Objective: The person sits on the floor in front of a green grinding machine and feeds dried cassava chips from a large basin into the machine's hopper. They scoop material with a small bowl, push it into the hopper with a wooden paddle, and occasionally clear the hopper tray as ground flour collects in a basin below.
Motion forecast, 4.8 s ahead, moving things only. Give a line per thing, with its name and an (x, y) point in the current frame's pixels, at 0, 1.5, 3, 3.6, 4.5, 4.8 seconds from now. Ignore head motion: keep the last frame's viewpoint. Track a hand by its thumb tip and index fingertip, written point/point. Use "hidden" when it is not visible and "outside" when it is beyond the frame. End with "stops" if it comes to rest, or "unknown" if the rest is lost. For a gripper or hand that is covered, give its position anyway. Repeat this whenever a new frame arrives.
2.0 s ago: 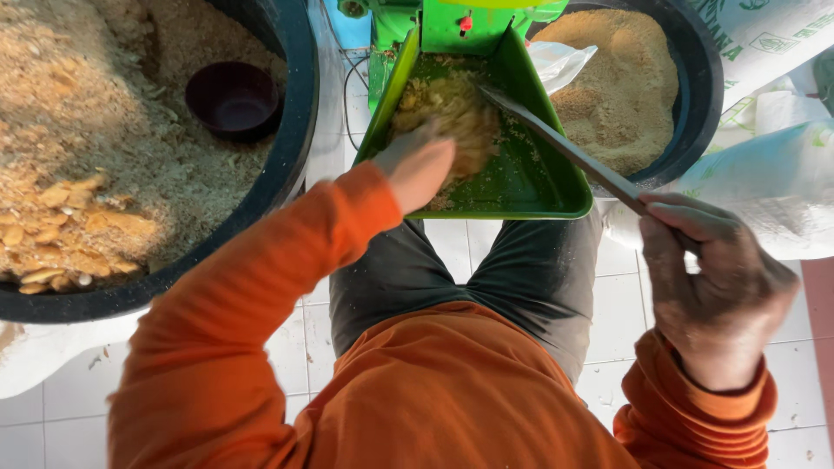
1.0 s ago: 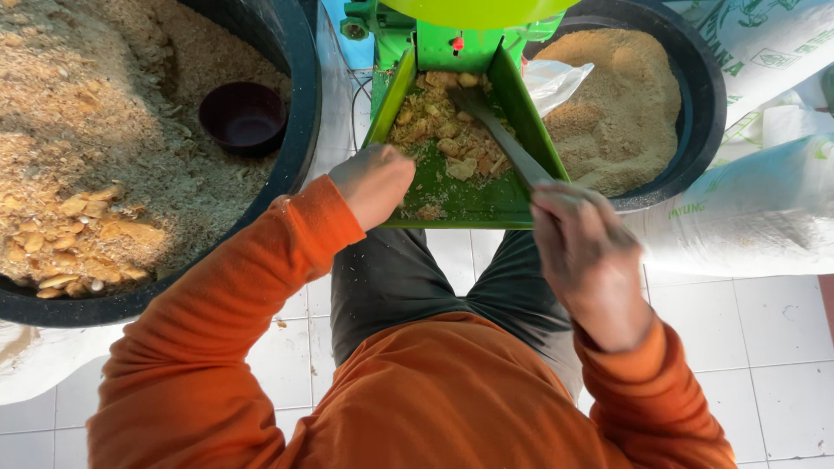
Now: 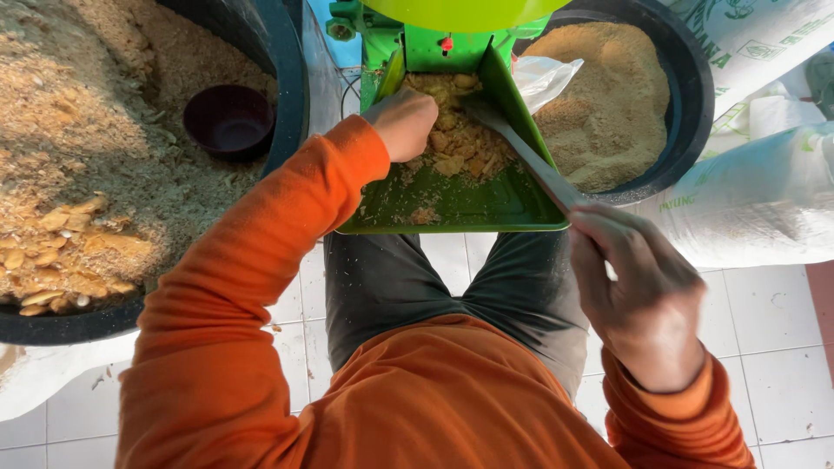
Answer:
wooden paddle: (528, 156) (516, 153) (458, 136) (485, 131) (441, 208) (458, 191)
left hand: (409, 134)/(411, 136) (409, 177)/(399, 161) (407, 168)/(408, 148) (404, 172)/(409, 154) (346, 147)/(358, 119) (388, 134)/(410, 107)
right hand: (565, 222)/(578, 212) (544, 194)/(560, 193) (497, 205)/(500, 199) (516, 191)/(521, 183) (482, 262)/(495, 260) (494, 236)/(511, 238)

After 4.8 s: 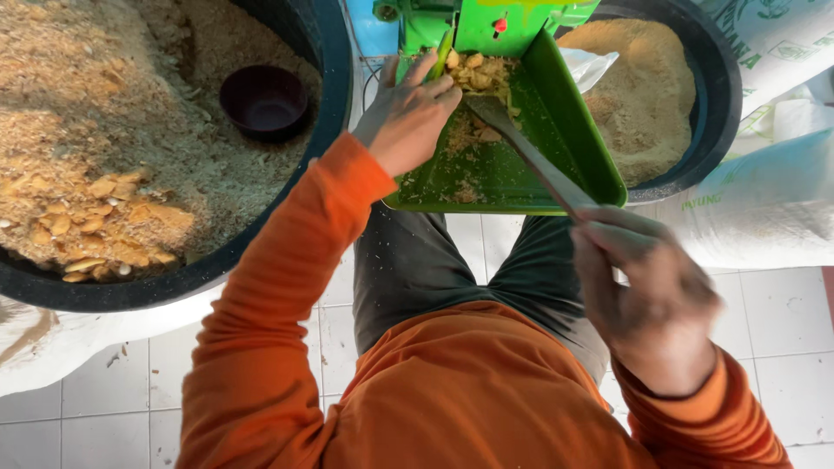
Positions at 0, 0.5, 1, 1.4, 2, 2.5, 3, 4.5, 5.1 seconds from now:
wooden paddle: (536, 162) (555, 121) (536, 117) (576, 130) (563, 119) (519, 154) (520, 115) (550, 187) (717, 184)
left hand: (431, 116)/(453, 89) (427, 101)/(440, 100) (425, 106)/(435, 109) (441, 101)/(458, 98) (434, 114)/(456, 109) (429, 111)/(442, 106) (430, 120)/(441, 113) (436, 149)/(443, 127) (514, 212)/(567, 217)
right hand: (568, 209)/(592, 208) (571, 184)/(590, 178) (554, 188)/(570, 184) (620, 202)/(638, 196) (589, 192)/(603, 185) (533, 210)/(549, 203) (518, 176)/(526, 158) (634, 255)/(659, 236) outside

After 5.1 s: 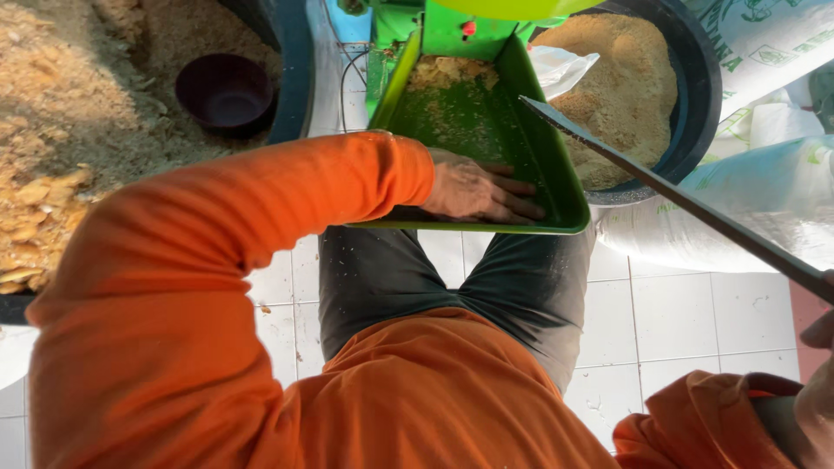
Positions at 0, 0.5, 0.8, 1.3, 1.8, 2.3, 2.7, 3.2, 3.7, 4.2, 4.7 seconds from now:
wooden paddle: (684, 199) (667, 215) (645, 213) (652, 206) (404, 46) (350, 20) (349, 19) (364, 19) (384, 26) (408, 25) (635, 181)
left hand: (482, 221)/(534, 228) (464, 206)/(494, 196) (451, 117)/(489, 82) (475, 145)/(503, 113) (450, 66)/(466, 73) (385, 31)/(420, 36) (394, 56)/(424, 60) (398, 74)/(430, 66) (416, 66)/(445, 46) (442, 69)/(468, 54) (557, 181)/(576, 157)
right hand: (813, 303)/(829, 298) (792, 306)/(799, 300) (777, 294)/(784, 286) (763, 261)/(766, 245) (488, 217)/(454, 179) (420, 157)/(392, 122) (418, 146)/(410, 90) (436, 158)/(432, 110) (459, 75)/(478, 28) (479, 143)/(495, 99) (625, 208)/(728, 189)

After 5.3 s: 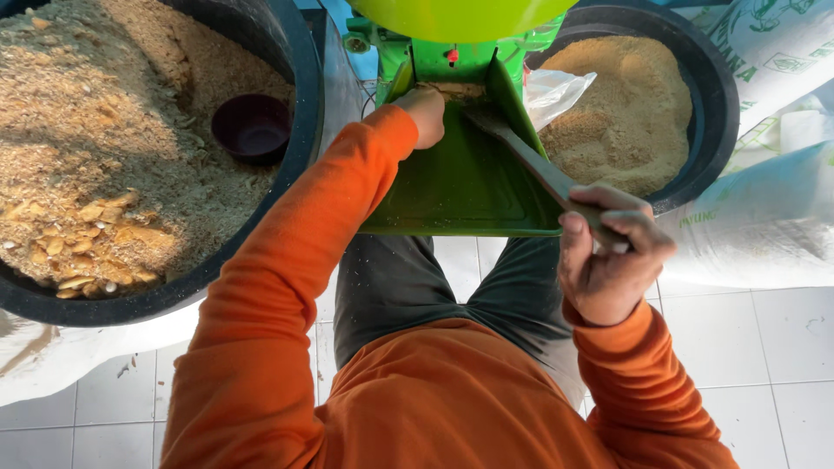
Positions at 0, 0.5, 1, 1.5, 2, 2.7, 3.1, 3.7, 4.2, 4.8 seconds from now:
wooden paddle: (542, 169) (506, 162) (490, 155) (501, 165) (509, 160) (480, 164) (484, 159) (486, 145) (470, 154) (485, 145)
left hand: (426, 125)/(423, 126) (421, 104)/(429, 101) (406, 115)/(411, 89) (416, 166)/(424, 146) (426, 186)/(431, 157) stops
right hand: (565, 211)/(609, 214) (526, 209)/(562, 209) (509, 203)/(535, 202) (529, 211)/(552, 214) (547, 224)/(566, 227) (505, 220)/(522, 218) (521, 221)/(535, 218) (509, 212)/(518, 200) (504, 215)/(509, 209) (504, 207)/(507, 194)

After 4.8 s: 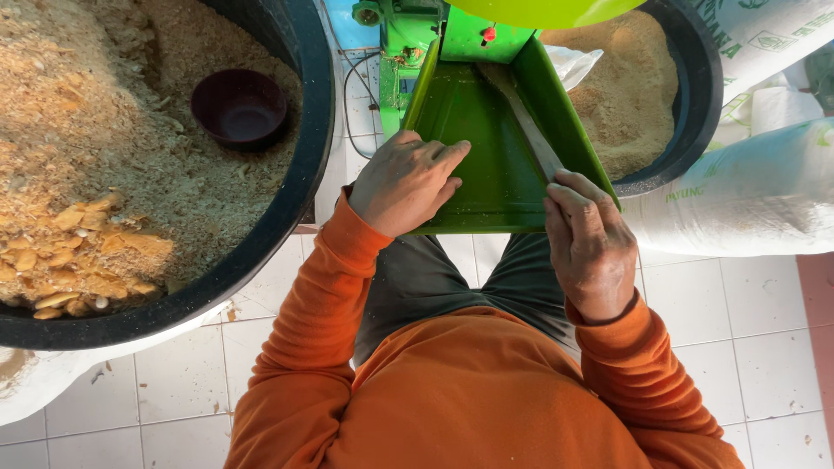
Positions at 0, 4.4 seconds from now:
wooden paddle: (532, 134) (573, 145)
small dark maroon bowl: (238, 108) (219, 70)
left hand: (455, 181)/(465, 146) (274, 92)/(245, 50)
right hand: (549, 200)/(557, 188) (695, 182)/(665, 199)

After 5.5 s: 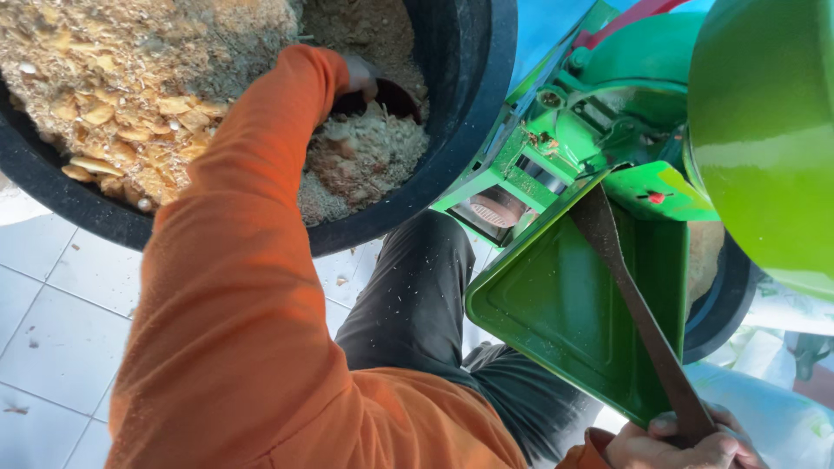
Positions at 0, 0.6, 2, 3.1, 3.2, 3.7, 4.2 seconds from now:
wooden paddle: (639, 313) (645, 322) (745, 419) outside outside outside outside
small dark maroon bowl: (380, 107) (384, 82) (571, 195) (617, 249) (625, 250) (671, 284) (712, 327)
left hand: (359, 91)/(338, 67) (346, 63)/(327, 56) (555, 143)/(543, 150) (620, 290)/(667, 190) (617, 299)/(652, 187) (608, 306)/(719, 244) (624, 332)/(761, 314)
right hand: (727, 446)/(703, 429) (735, 439)/(708, 427) outside outside outside outside outside

